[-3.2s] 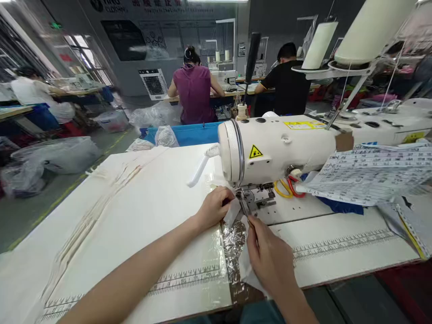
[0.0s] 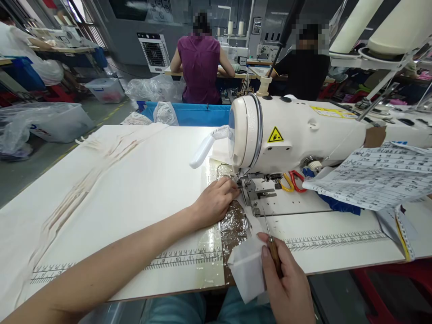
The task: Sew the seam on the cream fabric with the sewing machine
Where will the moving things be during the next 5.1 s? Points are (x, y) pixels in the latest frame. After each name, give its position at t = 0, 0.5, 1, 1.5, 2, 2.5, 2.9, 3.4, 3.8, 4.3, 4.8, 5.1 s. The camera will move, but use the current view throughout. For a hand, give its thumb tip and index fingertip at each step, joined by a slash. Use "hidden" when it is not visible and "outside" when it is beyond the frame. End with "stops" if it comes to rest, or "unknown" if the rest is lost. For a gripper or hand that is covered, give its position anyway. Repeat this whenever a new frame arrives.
cream fabric piece: (248, 259) (243, 251) (241, 246) (232, 243) (229, 243) (233, 221) stops
wooden-handled awl: (273, 249) (264, 234) (260, 227) (247, 233) (244, 237) (252, 213) stops
left hand: (230, 195)/(241, 193) (229, 196)/(240, 195) (232, 201)/(239, 195) (229, 200)/(238, 190) (237, 187)/(236, 191) (236, 185)/(236, 189) stops
right hand: (263, 246)/(257, 235) (256, 231)/(249, 223) (253, 225)/(247, 215) (247, 233)/(237, 216) (243, 243)/(236, 225) (257, 218)/(251, 207) (256, 216)/(250, 206) stops

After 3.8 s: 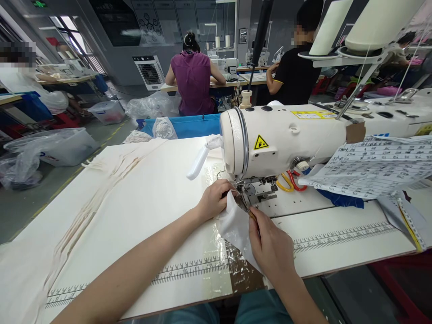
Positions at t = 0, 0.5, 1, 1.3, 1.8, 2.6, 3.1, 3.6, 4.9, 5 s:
cream fabric piece: (236, 227) (236, 226) (236, 227) (236, 227) (236, 228) (249, 255) (251, 256) (251, 253) (240, 239) (241, 238)
wooden-handled awl: (251, 214) (252, 215) (251, 213) (252, 214) (251, 215) (277, 273) (274, 262) (267, 255) (258, 248) (263, 253)
left hand: (236, 191)/(236, 195) (236, 191)/(236, 194) (233, 193)/(236, 193) (233, 191)/(234, 194) (232, 197)/(240, 198) (237, 214)/(244, 202) (239, 217)/(244, 200) (241, 225)/(246, 206) (243, 220)/(244, 204) (243, 219)/(244, 201)
right hand: (256, 219)/(251, 209) (257, 219)/(251, 209) (255, 218)/(249, 209) (256, 218)/(250, 208) (257, 219)/(252, 209) (278, 280)/(268, 259) (278, 267)/(267, 249) (273, 260)/(261, 245) (264, 252)/(253, 238) (266, 258)/(257, 242)

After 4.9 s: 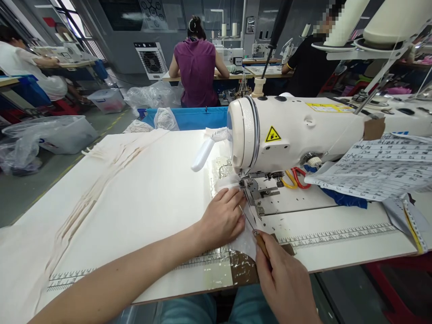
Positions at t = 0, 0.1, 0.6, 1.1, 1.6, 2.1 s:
cream fabric piece: (242, 234) (243, 232) (234, 192) (229, 183) (227, 180) (226, 169)
wooden-handled awl: (261, 243) (265, 249) (294, 262) (294, 261) (294, 260) (272, 253)
right hand: (266, 247)/(256, 234) (268, 253)/(259, 237) (287, 262)/(281, 245) (287, 262)/(282, 247) (286, 261)/(281, 244) (263, 245)/(255, 230)

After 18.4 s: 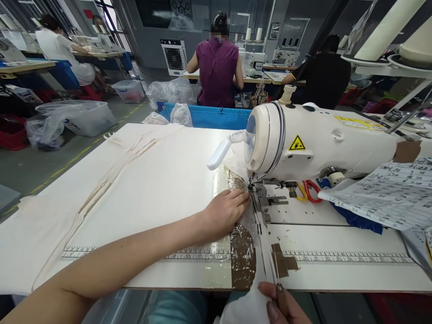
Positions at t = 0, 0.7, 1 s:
left hand: (237, 212)/(250, 200) (242, 206)/(250, 204) (242, 202)/(249, 199)

